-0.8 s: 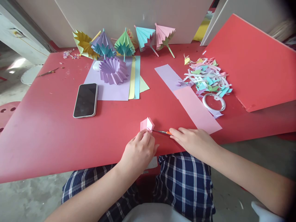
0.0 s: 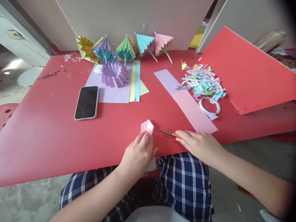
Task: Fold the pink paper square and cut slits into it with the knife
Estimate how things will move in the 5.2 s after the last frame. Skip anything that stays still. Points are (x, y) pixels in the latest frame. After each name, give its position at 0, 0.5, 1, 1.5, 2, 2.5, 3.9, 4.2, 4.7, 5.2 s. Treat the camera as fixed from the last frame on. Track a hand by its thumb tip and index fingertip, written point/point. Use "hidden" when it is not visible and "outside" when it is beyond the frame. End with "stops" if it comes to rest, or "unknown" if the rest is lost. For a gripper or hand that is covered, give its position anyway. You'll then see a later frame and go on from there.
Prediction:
orange utility knife: (173, 135) (163, 134) (163, 133) (162, 133) (168, 135) (165, 135) (164, 134) (171, 135) (164, 133) (158, 122)
folded pink paper: (147, 128) (147, 127) (147, 127) (147, 128) (147, 128) (146, 129) (145, 128) (145, 128) (143, 127) (138, 132)
left hand: (155, 147)/(154, 136) (154, 147)/(153, 135) (155, 148)/(154, 135) (158, 149)/(153, 137) (153, 147)/(154, 142) (154, 148)/(154, 139) (151, 145)/(151, 143) (154, 146)/(153, 136) (132, 149)/(147, 137) (135, 155)/(139, 143)
right hand: (177, 139)/(177, 135) (167, 138)/(168, 132) (167, 136)/(169, 133) (169, 136)/(170, 134) (175, 139)/(176, 136) (167, 141)/(169, 135) (169, 137)/(171, 135) (175, 138)/(176, 135) (162, 137)/(163, 140) (155, 113)/(150, 115)

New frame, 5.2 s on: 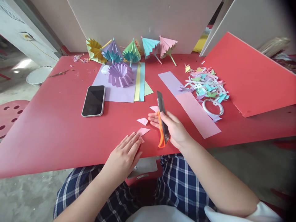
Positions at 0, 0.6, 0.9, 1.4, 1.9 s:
orange utility knife: (162, 121) (163, 113) (155, 122) (152, 124) (151, 125)
folded pink paper: (142, 131) (120, 139) (129, 140) (135, 144) (138, 141)
left hand: (139, 152)/(143, 141) (112, 143)/(114, 140) (124, 141)/(123, 136) (137, 143)/(133, 135) (137, 138)/(135, 135)
right hand: (160, 111)/(155, 113) (163, 105)/(158, 108) (148, 121)/(149, 119) (141, 132)/(146, 124) (143, 131)/(146, 125)

